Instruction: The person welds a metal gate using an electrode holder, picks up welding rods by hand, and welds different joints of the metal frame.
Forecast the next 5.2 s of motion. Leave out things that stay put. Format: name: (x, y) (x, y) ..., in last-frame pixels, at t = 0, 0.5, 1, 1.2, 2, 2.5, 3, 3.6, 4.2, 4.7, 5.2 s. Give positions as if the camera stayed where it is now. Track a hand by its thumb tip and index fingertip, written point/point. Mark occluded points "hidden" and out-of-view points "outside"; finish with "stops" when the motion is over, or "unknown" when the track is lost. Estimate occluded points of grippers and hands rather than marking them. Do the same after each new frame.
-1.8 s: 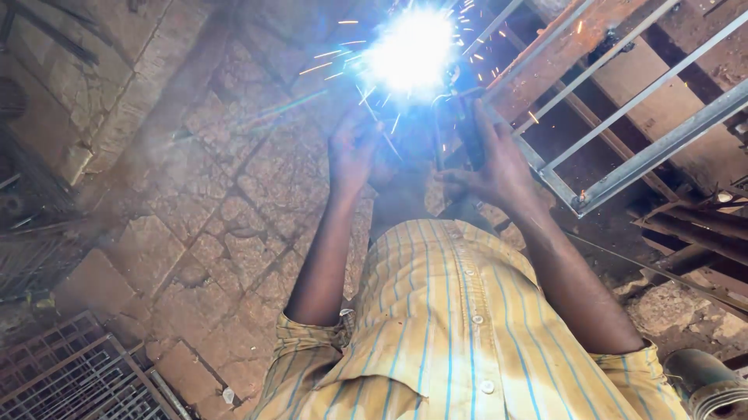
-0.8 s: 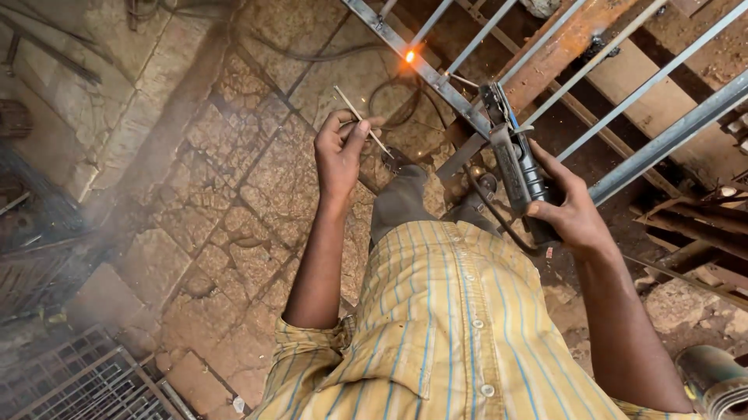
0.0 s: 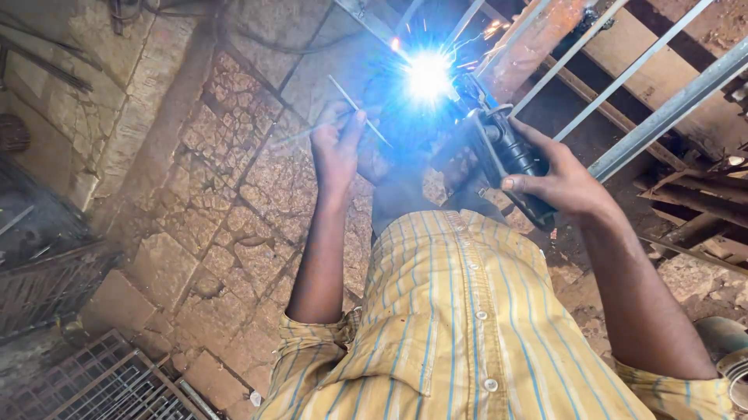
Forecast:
black and blue electrode holder: (505, 149) (504, 146) (499, 143) (485, 141) (476, 134) (478, 133) (480, 127) (482, 123) (556, 161) (627, 206) (655, 256)
single welding rod: (360, 111) (362, 111) (365, 106) (367, 106) (371, 103) (372, 103) (371, 105) (373, 106) (357, 116) (360, 105) (367, 96)
short welding rod stub: hidden hidden hidden hidden hidden hidden hidden hidden (509, 59) (697, 82) outside
left hand: (362, 115)/(360, 106) (365, 113)/(362, 106) (366, 112)/(363, 103) (368, 109)/(367, 103) (373, 110)/(367, 102) (374, 109)/(370, 103) (377, 113)/(372, 104) (375, 111)/(372, 104) (359, 118)/(358, 114) (361, 108)/(359, 102) (365, 94)/(363, 94)
right hand: (501, 190)/(511, 120) (504, 183)/(511, 120) (485, 188)/(506, 112) (470, 200)/(499, 114) (456, 194)/(490, 107) (458, 193)/(487, 102) (458, 188)/(495, 103) (464, 185)/(499, 102) (597, 195)/(558, 147) (635, 249)/(604, 221) (645, 278)/(640, 244)

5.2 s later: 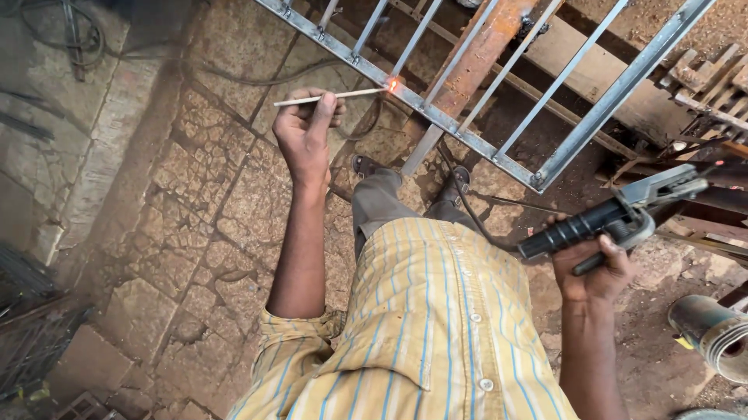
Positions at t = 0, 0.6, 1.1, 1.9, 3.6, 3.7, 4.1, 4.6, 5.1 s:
black and blue electrode holder: (614, 218) (560, 206) (515, 196) (516, 176) (641, 267) (617, 262) (529, 234) (459, 224) (440, 198)
single welding rod: (331, 97) (438, 104) (463, 114) (437, 103) (707, 173) (695, 147) (493, 127) (398, 145) (381, 142)
bunch of welding rods: hidden hidden hidden hidden hidden outside (211, 99) (195, 131) (224, 128)
left hand: (329, 95)/(326, 96) (427, 107)/(433, 99) (454, 119)/(458, 109) (438, 110)/(437, 105) unknown
right hand: (608, 239)/(599, 210) (549, 237)/(548, 201) (508, 236)/(497, 208) (511, 210)/(517, 196) (636, 274)/(585, 245) (638, 288)/(582, 258) (516, 282)/(544, 223) (449, 275)/(481, 206) (432, 261)/(465, 183)

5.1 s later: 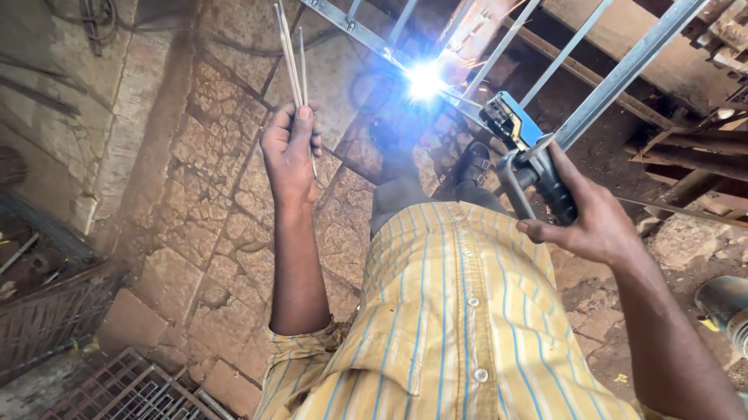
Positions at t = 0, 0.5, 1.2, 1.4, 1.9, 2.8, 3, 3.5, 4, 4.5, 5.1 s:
black and blue electrode holder: (529, 161) (550, 159) (543, 152) (540, 152) (533, 148) (534, 143) (536, 143) (554, 163) (575, 209) (547, 223) (546, 226)
single welding rod: (462, 99) (470, 85) (469, 81) (471, 82) (467, 78) (465, 74) (474, 77) (511, 88) (579, 103) (564, 130) (565, 129)
bunch of welding rods: (299, 89) (302, 83) (310, 83) (310, 84) (326, 81) (463, 96) (456, 93) (436, 85) (464, 57) (486, 76) (485, 86)
left hand: (306, 110)/(315, 107) (310, 111)/(320, 110) (318, 109)/(328, 106) (317, 109)/(326, 109) (327, 112)/(337, 113) (440, 115)/(433, 109) (419, 108)/(416, 91) (422, 104)/(425, 94) (436, 97)/(447, 83) (456, 111)/(463, 100) (457, 119)/(462, 114)
right hand: (519, 230)/(559, 143) (558, 190)/(560, 132) (551, 185)/(562, 130) (538, 194)/(558, 127) (525, 199)/(555, 125) (522, 199)/(554, 121) (521, 208)/(566, 122) (523, 226)/(586, 152) (514, 252)/(604, 214) (482, 257)/(571, 236) (484, 261)/(571, 228)

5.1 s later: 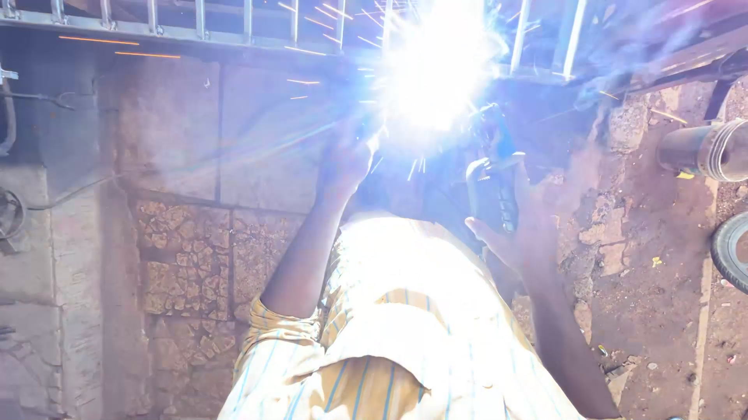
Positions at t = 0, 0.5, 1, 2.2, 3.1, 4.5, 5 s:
black and blue electrode holder: (498, 166) (499, 153) (503, 151) (515, 151) (515, 150) stops
single welding rod: (464, 87) (465, 86) (470, 82) (486, 84) (484, 79) (483, 77) (483, 83)
right hand: (470, 224)/(517, 156) (467, 216)/(523, 152) (472, 212)/(527, 148) (484, 212)/(539, 150) (484, 210)/(540, 147) stops

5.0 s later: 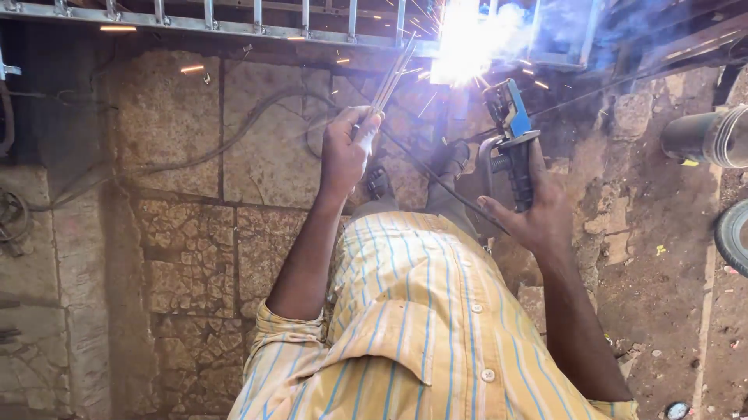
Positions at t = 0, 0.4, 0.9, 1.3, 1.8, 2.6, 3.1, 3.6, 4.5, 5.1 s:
black and blue electrode holder: (513, 142) (514, 141) (520, 140) (518, 140) (553, 139) (568, 118) (482, 105) (455, 83) (439, 77) (426, 71)
single welding rod: (483, 79) (485, 77) (487, 74) (488, 76) (526, 48) (519, 29) (408, 69) (374, 58) (371, 45) (369, 36)
bunch of welding rods: (387, 84) (390, 84) (389, 85) (388, 87) (382, 87) (309, 88) (303, 103) (278, 142) (280, 112) (304, 98)
left hand: (376, 119)/(380, 115) (377, 119)/(381, 113) (376, 120)/(379, 116) (376, 121)/(380, 117) (375, 117)/(377, 114) (313, 115)/(321, 115) (316, 138)/(324, 137) (297, 172)/(301, 166) (297, 142)/(304, 142) (316, 125)/(324, 125)
right hand: (482, 204)/(539, 137) (484, 203)/(539, 139) (487, 200)/(544, 135) (487, 201)/(543, 133) (513, 197)/(571, 140) (550, 177)/(589, 105) (496, 152)/(493, 82) (473, 101)/(454, 64) (448, 99)/(432, 56) (437, 114)/(427, 46)

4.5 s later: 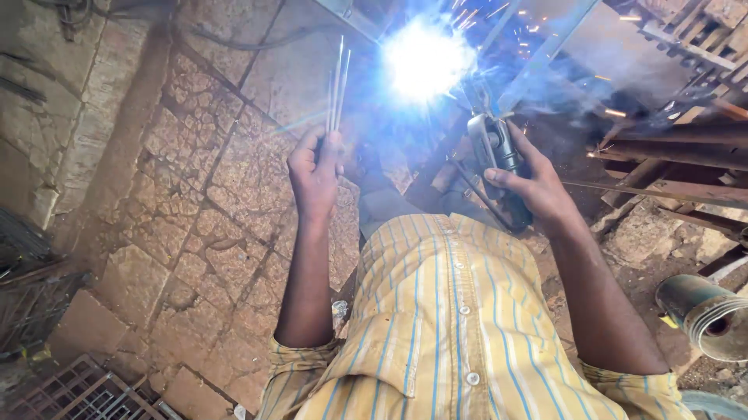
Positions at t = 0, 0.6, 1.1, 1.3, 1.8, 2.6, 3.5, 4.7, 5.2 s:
black and blue electrode holder: (496, 149) (489, 137) (490, 144) (486, 141) (532, 163) (535, 175) (526, 169) (572, 233) (601, 273)
single welding rod: (458, 79) (461, 71) (473, 80) (478, 84) (490, 93) (483, 111) hidden (548, 160) (601, 209)
bunch of welding rods: (335, 96) (366, 98) (522, 93) (491, 67) (358, 35) (351, 55) (357, 54) (399, 68) (516, 146)
left hand: (335, 133)/(342, 134) (361, 130)/(368, 132) (472, 106)/(464, 104) (449, 76)/(447, 87) (352, 61)/(355, 67) (343, 90)/(345, 98) (348, 88)/(351, 93) (380, 104)/(381, 109) (480, 157)/(482, 153)
right hand: (489, 177)/(504, 123) (471, 182)/(505, 114) (467, 185)/(504, 120) (467, 186)/(504, 120) (514, 213)/(554, 148) (537, 203)/(541, 151) (521, 199)/(537, 148) (568, 257)/(591, 209) (594, 295)/(619, 256)

